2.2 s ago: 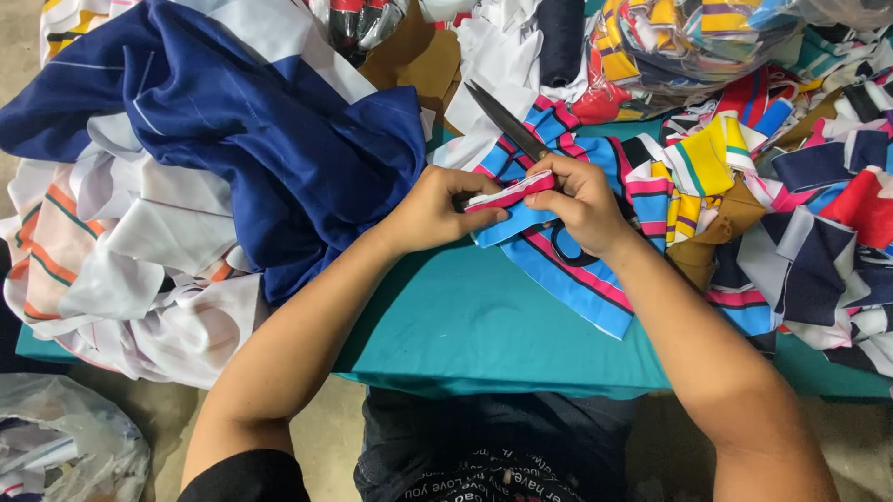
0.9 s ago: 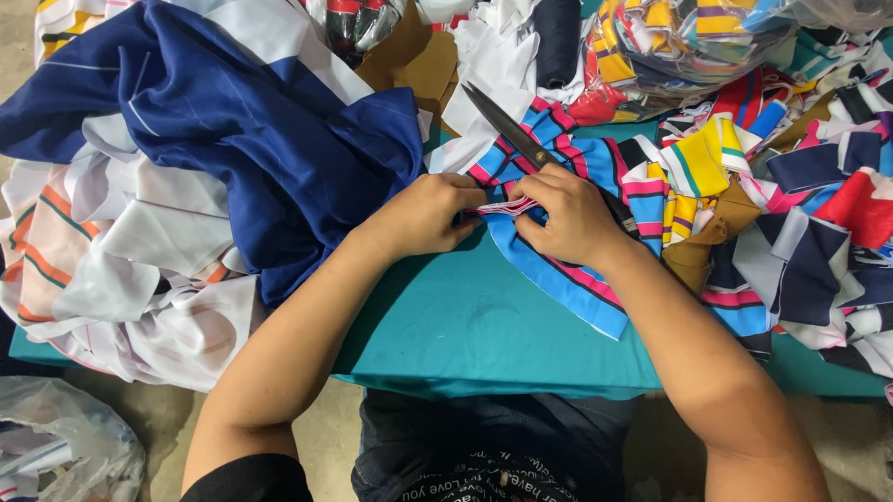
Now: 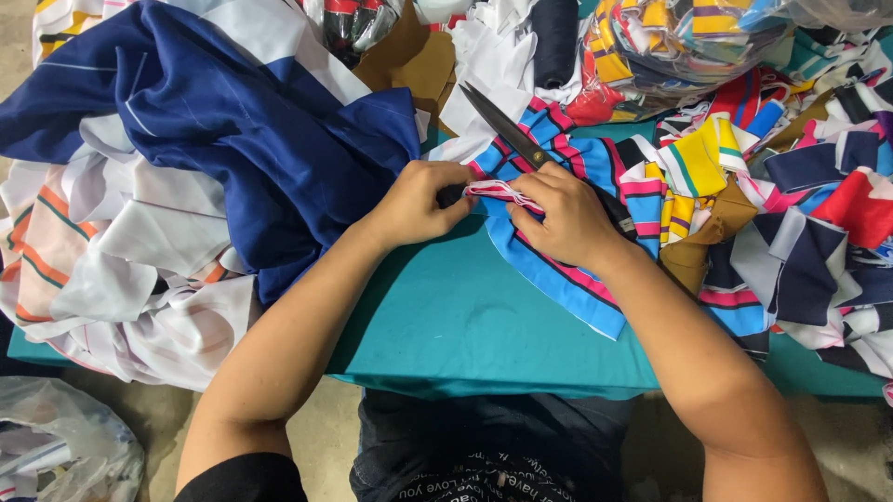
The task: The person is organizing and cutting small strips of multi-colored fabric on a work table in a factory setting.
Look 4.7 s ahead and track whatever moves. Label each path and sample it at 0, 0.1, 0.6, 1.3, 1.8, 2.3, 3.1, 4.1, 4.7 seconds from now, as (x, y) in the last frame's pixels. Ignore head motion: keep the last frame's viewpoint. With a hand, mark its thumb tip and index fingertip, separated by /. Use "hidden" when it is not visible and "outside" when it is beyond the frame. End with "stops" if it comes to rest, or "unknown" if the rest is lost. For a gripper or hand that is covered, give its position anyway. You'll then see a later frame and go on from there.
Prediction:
small blue and pink striped fabric strip: (502, 194) (505, 189) (514, 205) (500, 229) (501, 228) (502, 226) (506, 221) (505, 206) (501, 197)
left hand: (478, 198)/(482, 188) (475, 191)/(479, 180) (493, 201)/(501, 194) (487, 202)/(497, 194) (494, 196)/(497, 187) (496, 194)/(499, 185) (494, 187)/(487, 157) (500, 190)/(497, 187) (487, 188)/(486, 181)
right hand: (511, 204)/(509, 199) (512, 203)/(511, 197) (504, 214)/(502, 187) (484, 223)/(514, 244) (493, 211)/(507, 239) (490, 205)/(518, 237) (504, 199)/(509, 221) (505, 182)/(498, 197) (513, 198)/(506, 179)

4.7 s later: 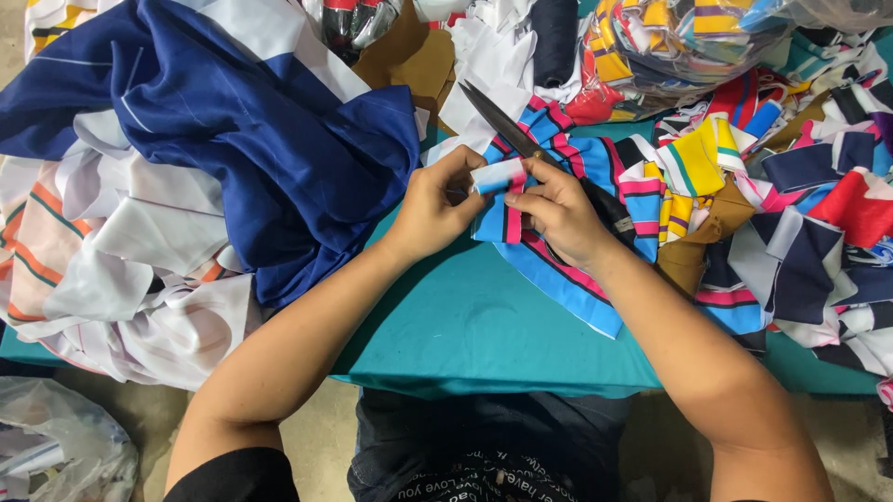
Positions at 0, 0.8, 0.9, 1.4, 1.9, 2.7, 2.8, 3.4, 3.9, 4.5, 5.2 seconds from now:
left hand: (486, 188)/(485, 180) (491, 185)/(492, 177) (491, 184)/(492, 178) (484, 194)/(499, 178) (483, 189)/(494, 182) (485, 199)/(487, 192) (488, 196)/(485, 189) (501, 196)/(496, 195) (498, 200)/(497, 195) (494, 193)/(492, 183) (492, 190)/(494, 185)
right hand: (511, 198)/(504, 179) (515, 189)/(498, 178) (514, 188)/(498, 179) (519, 185)/(501, 187) (520, 184)/(499, 191) (507, 194)/(507, 163) (503, 189)/(503, 175) (506, 191)/(505, 178) (510, 186)/(505, 186) (489, 202)/(507, 189) (502, 196)/(509, 183)

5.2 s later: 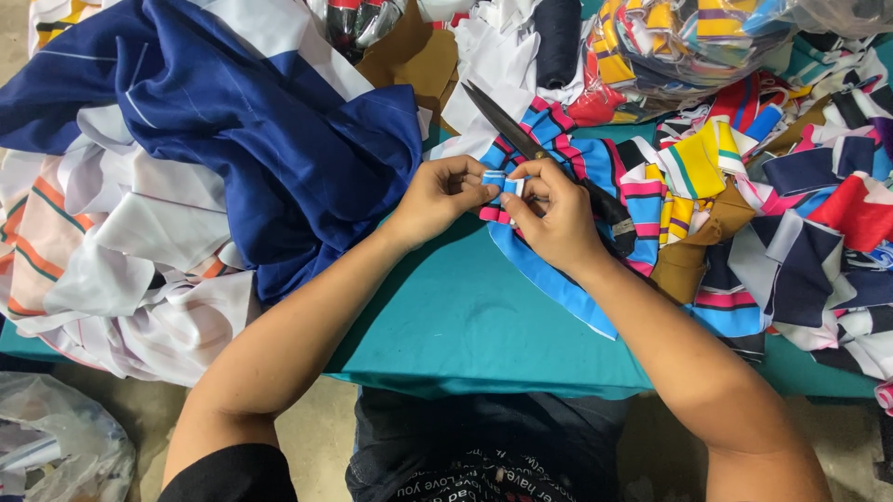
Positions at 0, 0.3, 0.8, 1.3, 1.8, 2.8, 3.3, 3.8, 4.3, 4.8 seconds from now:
left hand: (495, 189)/(497, 184) (493, 189)/(492, 183) (495, 197)/(494, 192) (508, 208)/(502, 184) (502, 206)/(501, 182) (502, 198)/(496, 189) (501, 199)/(501, 192) (499, 199)/(502, 186) (502, 203)/(506, 196) (497, 188)/(498, 183)

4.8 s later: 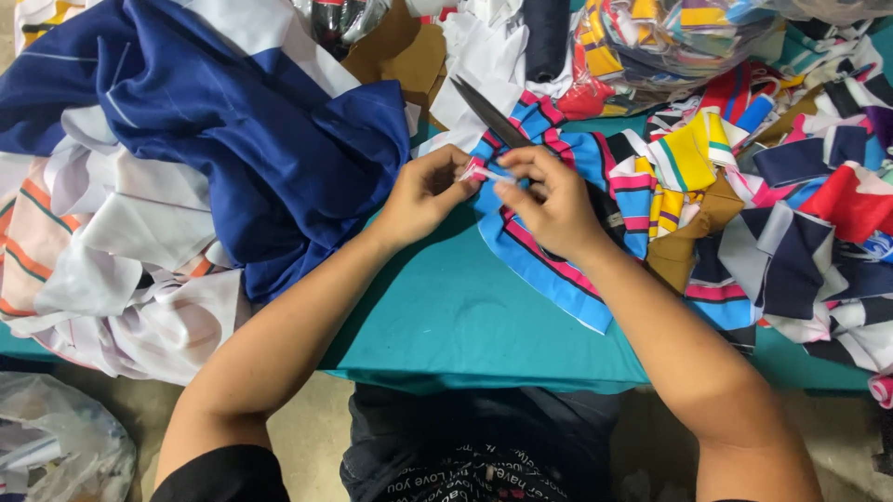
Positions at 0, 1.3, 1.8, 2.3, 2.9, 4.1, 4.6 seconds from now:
small blue and pink striped fabric strip: (487, 173) (512, 169) (757, 98) hidden hidden hidden hidden
left hand: (479, 182)/(480, 177) (504, 176)/(504, 162) (497, 189)/(507, 183) (498, 196)/(508, 190) (501, 200)/(505, 198) (510, 218)/(510, 198) (495, 209)/(490, 203)
right hand: (498, 183)/(501, 161) (526, 173)/(522, 160) (792, 135)/(833, 90) (809, 75)/(763, 99) (694, 256)/(684, 236) (649, 253)/(654, 249) (645, 252)/(654, 247)

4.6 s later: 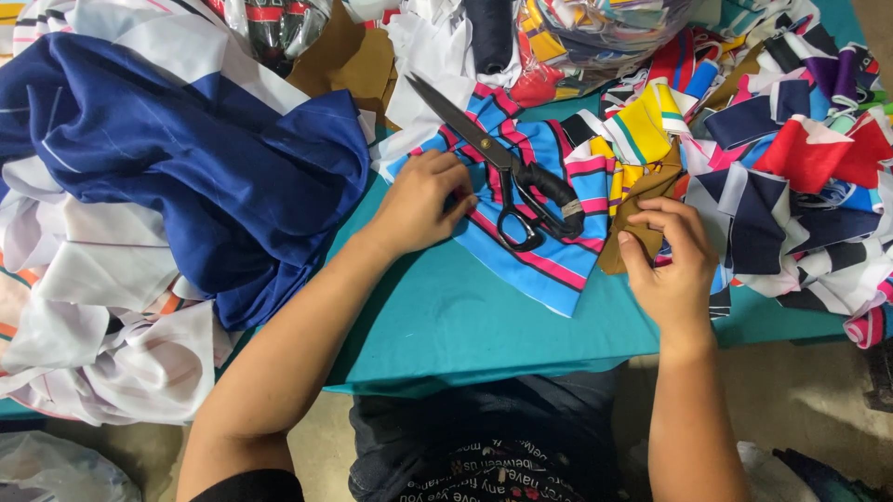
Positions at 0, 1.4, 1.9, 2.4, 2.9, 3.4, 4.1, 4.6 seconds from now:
large black scissors: (486, 144) (470, 146) (485, 134) (449, 156) (412, 175) (393, 169) (401, 178) (482, 124)
large blue and pink striped fabric piece: (522, 206) (485, 213) (478, 214) (472, 198) (472, 198) (472, 198) (472, 198) (464, 220)
left hand: (473, 201)/(467, 196) (458, 189)/(457, 176) (459, 190)/(460, 174) (391, 126)/(455, 117) (412, 127)/(428, 170) (375, 125)/(399, 163) (410, 156)/(420, 170) (472, 180)/(463, 188)
right hand: (626, 227)/(634, 221) (477, 201)/(497, 165) (493, 189)/(509, 159) (476, 226)/(472, 172) (447, 243)/(439, 198) (445, 252)/(429, 209) (425, 289)/(444, 194) (457, 226)/(485, 161)

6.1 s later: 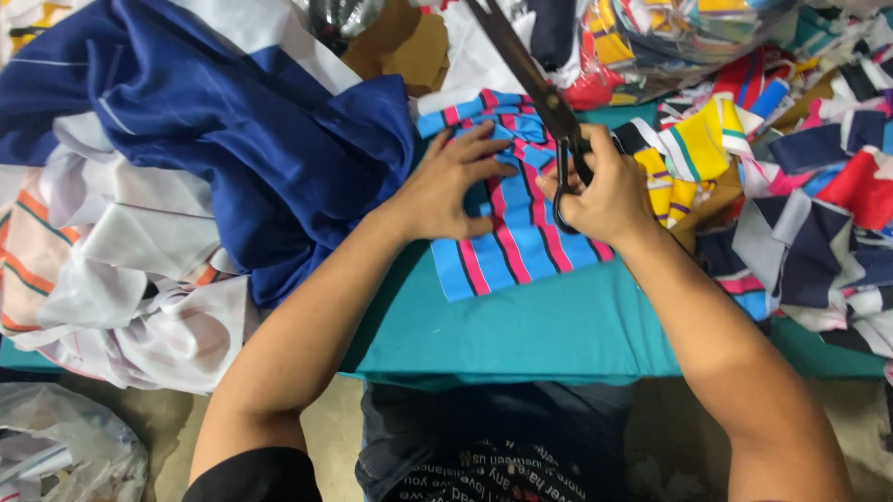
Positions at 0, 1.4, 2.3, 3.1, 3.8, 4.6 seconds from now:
large black scissors: (553, 103) (558, 89) (555, 97) (551, 95) (564, 108) (636, 68)
large blue and pink striped fabric piece: (513, 202) (507, 153) (507, 157) (509, 146) (509, 144) (517, 144)
left hand: (493, 228)/(513, 176) (509, 184)/(509, 170) (506, 198)/(501, 155) (510, 209)/(501, 171) (489, 136)/(478, 169) (517, 178)/(506, 173)
right hand: (550, 179)/(569, 138) (555, 166)/(583, 124) (550, 164)/(574, 126) (553, 168)/(576, 124) (545, 177)/(575, 134) (589, 145)/(626, 100)

